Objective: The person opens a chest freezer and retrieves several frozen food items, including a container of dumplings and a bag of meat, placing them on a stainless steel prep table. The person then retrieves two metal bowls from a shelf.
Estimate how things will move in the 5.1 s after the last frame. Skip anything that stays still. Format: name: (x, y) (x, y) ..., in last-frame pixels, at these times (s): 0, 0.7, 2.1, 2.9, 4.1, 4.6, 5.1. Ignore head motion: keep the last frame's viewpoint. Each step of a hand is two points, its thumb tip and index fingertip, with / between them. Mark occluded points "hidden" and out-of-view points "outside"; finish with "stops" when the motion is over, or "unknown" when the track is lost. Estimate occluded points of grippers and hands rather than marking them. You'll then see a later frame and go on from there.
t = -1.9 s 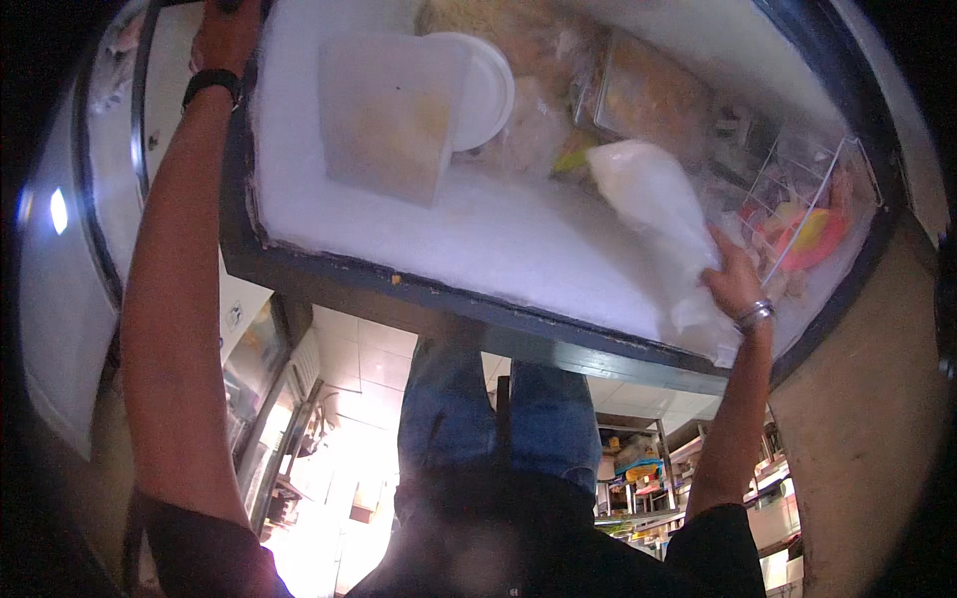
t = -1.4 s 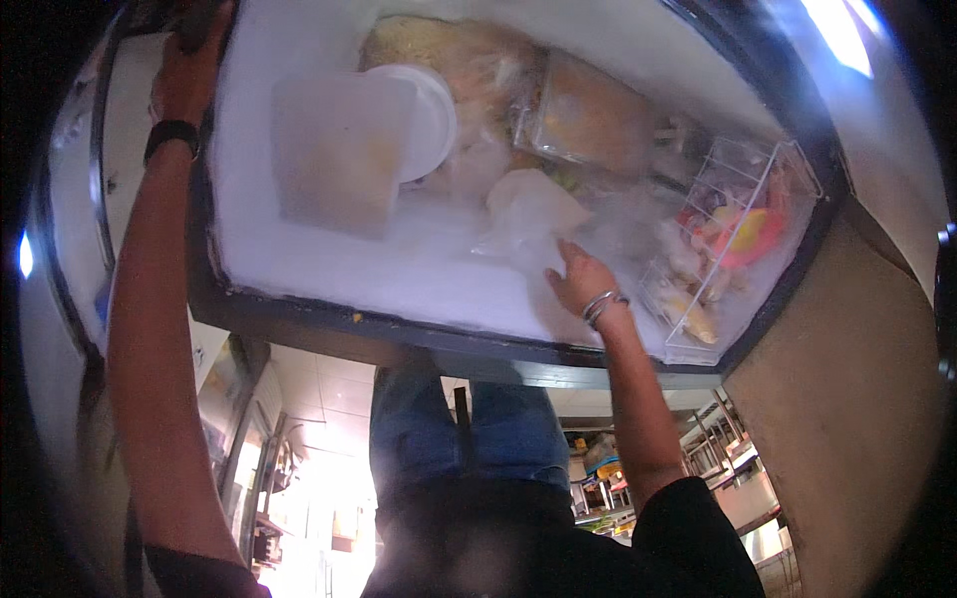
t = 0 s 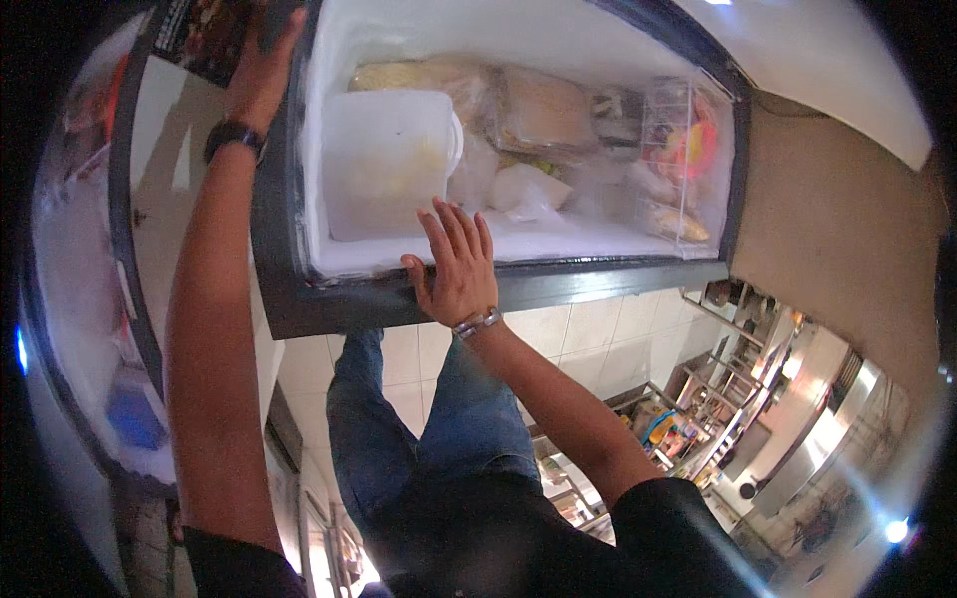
translucent white lidded container: hidden (149, 345) (149, 345) (149, 345) (149, 345) (178, 332) (119, 301)
left hand: (286, 31)/(269, 19) (300, 396)/(300, 384) (174, 394)/(163, 393) (186, 386)/(173, 390) (147, 464)/(151, 484) stops
right hand: (410, 256)/(427, 212) (419, 248)/(428, 214) (432, 247)/(434, 220) (446, 242)/(440, 217) (130, 322)/(123, 298) (183, 316)/(188, 293) (122, 273)/(133, 235)

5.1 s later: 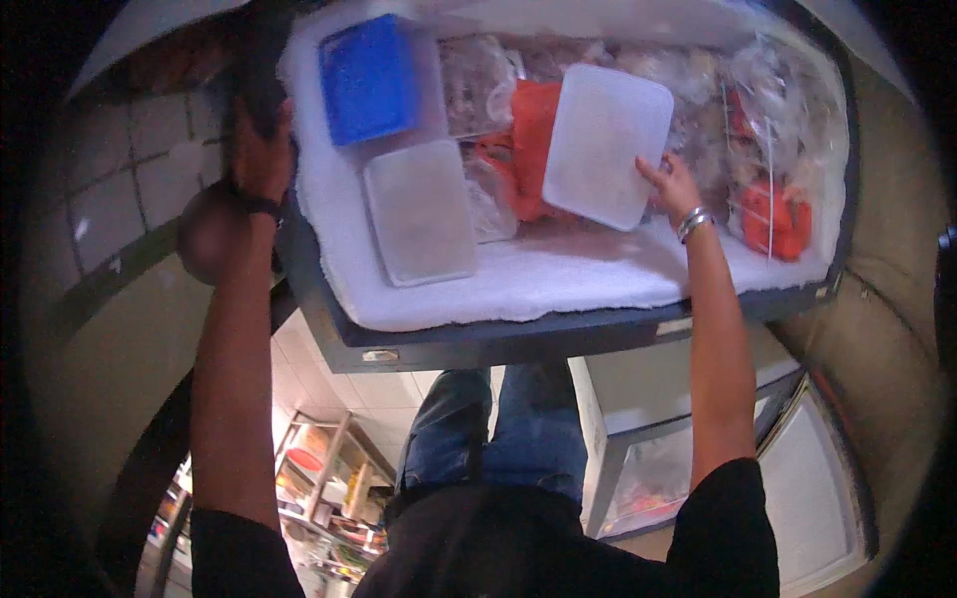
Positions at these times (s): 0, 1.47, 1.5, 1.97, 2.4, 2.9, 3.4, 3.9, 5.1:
translucent white lidded container: (606, 147) (521, 182) stops
translucent lidded container of frozen food: (422, 212) (421, 215) (424, 214) (465, 205) (626, 168) (486, 343) (362, 365) (366, 372) (325, 410)
translucent container of dumplings: hidden hidden hidden (365, 233) (365, 233) (365, 233) (365, 233) (365, 233) (382, 244)
translucent rectangular lid: hidden hidden hidden (364, 230) (364, 230) (364, 230) (364, 230) (364, 230) (381, 242)
left hand: (293, 103)/(240, 98) (295, 97)/(257, 93) (300, 95)/(262, 90) (289, 97)/(240, 90) (299, 101)/(252, 88) (268, 164)/(246, 127) (365, 410)/(353, 389) (335, 408)/(357, 384) (333, 425)/(361, 401)
right hand: (635, 158)/(648, 153) (454, 189)/(464, 181) (459, 187)/(468, 184) (506, 193)/(518, 175) (656, 175)/(623, 174) (546, 319)/(550, 299) (417, 233)/(439, 213) (466, 202)/(473, 183) (464, 208)/(475, 171)

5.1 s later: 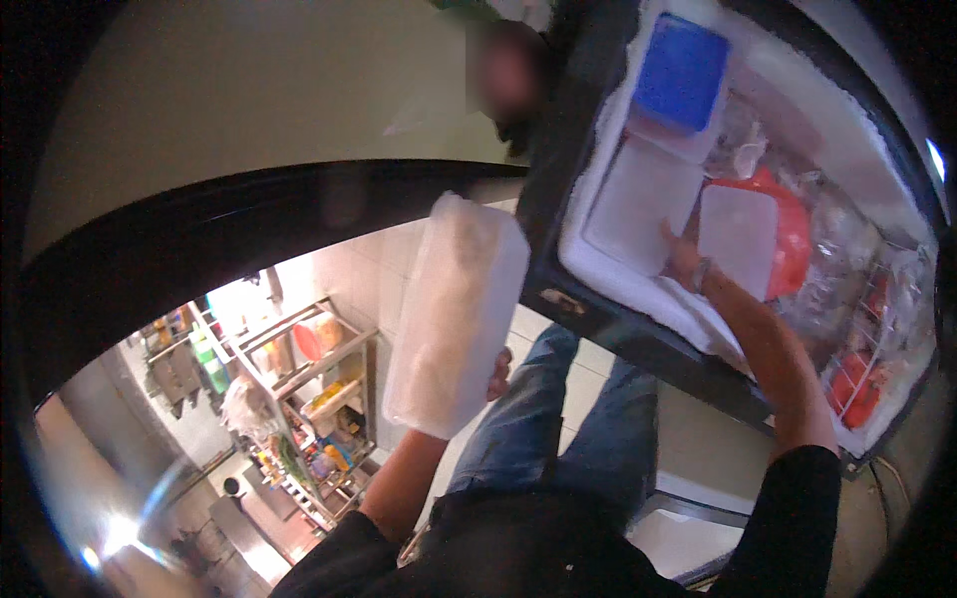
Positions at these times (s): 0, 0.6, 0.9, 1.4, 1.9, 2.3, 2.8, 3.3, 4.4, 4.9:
translucent lidded container of frozen food: (455, 314) (481, 319) (525, 313) (536, 321) (670, 245) (646, 221) (676, 206) (676, 206) hidden hidden
translucent container of dumplings: (643, 206) (675, 212) (787, 263) (850, 368) (843, 459) (824, 474) (822, 462) outside (188, 408) (170, 368)
translucent rectangular lid: (643, 203) (704, 201) (824, 239) (880, 350) (849, 462) (800, 458) (793, 441) (626, 550) (213, 374) (189, 344)
left hand: (446, 334)/(495, 329) (467, 337)/(504, 334) (474, 319)/(513, 316) (467, 315)/(496, 313) (648, 220)/(641, 222) (637, 196)/(623, 205) (685, 238)/(668, 195) (531, 493)/(554, 397) (254, 375)/(260, 358) (215, 341)/(225, 336)
right hand: (660, 226)/(681, 203) (750, 225)/(711, 233) (821, 296)/(747, 286) (821, 413)/(782, 362) (778, 487)/(757, 441) (765, 497)/(750, 458) (766, 483)/(753, 449) (626, 479)/(678, 415) (220, 319)/(209, 295) (190, 314)/(184, 300)

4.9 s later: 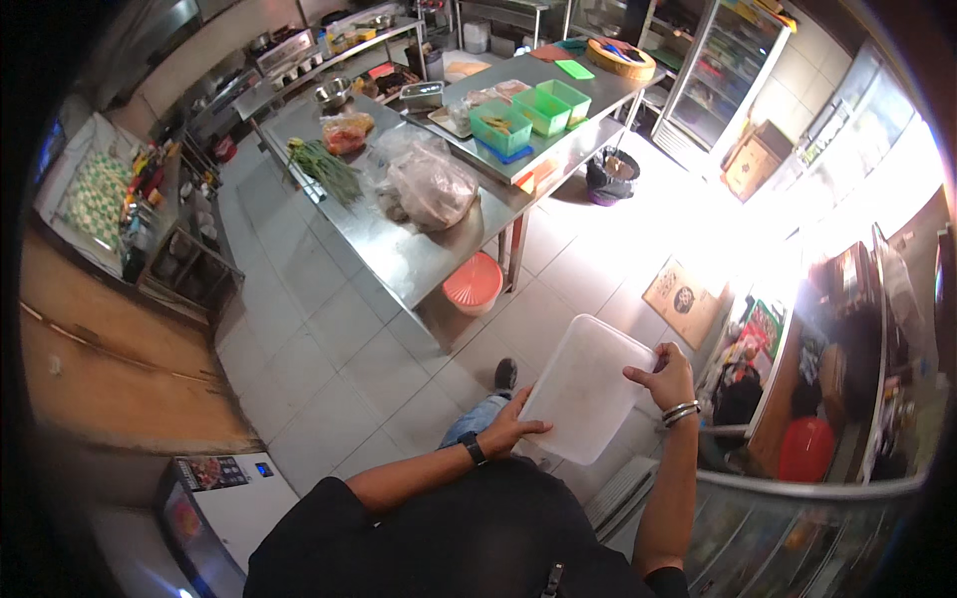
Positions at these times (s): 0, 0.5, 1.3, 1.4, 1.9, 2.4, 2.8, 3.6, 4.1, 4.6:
translucent container of dumplings: (588, 390) (638, 215) (614, 108) (607, 104) (590, 105) (581, 93) (581, 89) (568, 112) (555, 108) (560, 99)
translucent rectangular lid: (588, 387) (637, 215) (614, 107) (606, 103) (593, 52) (585, 74) (585, 73) hidden hidden hidden
left hand: (549, 425)/(547, 389) (617, 241)/(603, 229) (617, 116)/(609, 125) (611, 112)/(602, 121) (607, 123)/(590, 121) (604, 104)/(591, 108) (609, 98)/(595, 103) (599, 119)/(592, 133) (641, 241)/(638, 254) (670, 308)/(667, 318)
right hand: (628, 372)/(655, 359) (658, 242)/(670, 244) (633, 111)/(635, 109) (625, 105)/(626, 104) (607, 49)/(610, 51) (590, 74)/(591, 75) (603, 75)/(590, 88) (597, 114)/(583, 106) (585, 110)/(573, 107) (590, 101)/(590, 105)

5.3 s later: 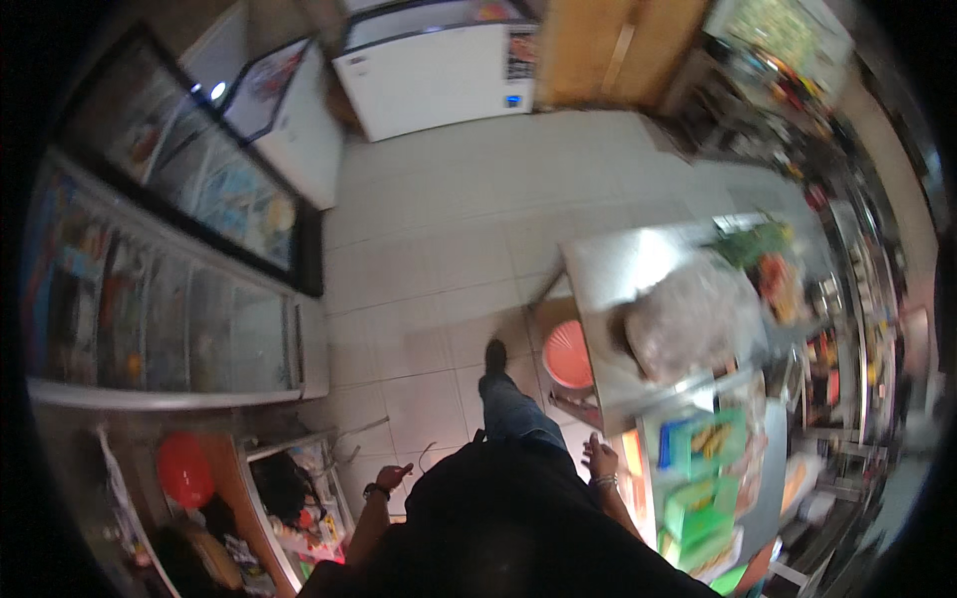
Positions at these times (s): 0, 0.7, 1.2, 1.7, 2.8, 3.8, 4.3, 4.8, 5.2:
left hand: (409, 466)/(407, 472) (406, 384)/(399, 388) (322, 233)/(316, 236) (357, 124)/(351, 128) (358, 37)/(342, 37) (354, 40)/(338, 39) (356, 38)/(339, 39) (360, 36)/(343, 36) (361, 34)/(348, 33)
right hand: (591, 434)/(584, 443) (488, 215)/(492, 200) (543, 203)/(544, 206) (485, 93)/(490, 86) (449, 37)/(449, 35) (444, 39)/(443, 38) (423, 43)/(430, 46) (393, 64)/(402, 72) (398, 66)/(404, 74)

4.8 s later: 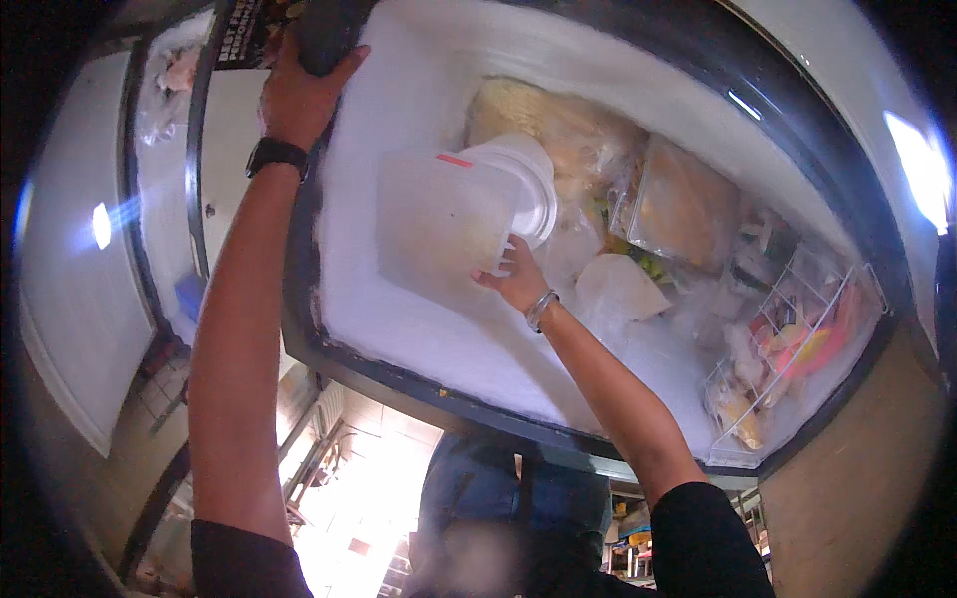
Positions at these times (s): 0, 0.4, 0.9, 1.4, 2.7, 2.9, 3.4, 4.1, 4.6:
clear bag of pale frozen pieces: (574, 236) (574, 236) (574, 236) (573, 238) (576, 249) (574, 247) (592, 269) (584, 283) (574, 242)
left hand: (365, 54)/(296, 26) (369, 50)/(312, 20) (360, 52)/(292, 27) (364, 51)/(295, 24) (361, 44)/(318, 14) (364, 49)/(302, 21) (358, 51)/(302, 20) (347, 57)/(299, 22) (350, 48)/(290, 24)
right hand: (470, 277)/(507, 235) (484, 283)/(510, 236) (494, 294)/(518, 241) (537, 283)/(559, 237) (607, 295)/(606, 286) (590, 308)/(588, 298) (646, 332)/(644, 334) (565, 348)/(559, 342) (531, 327)/(525, 307)

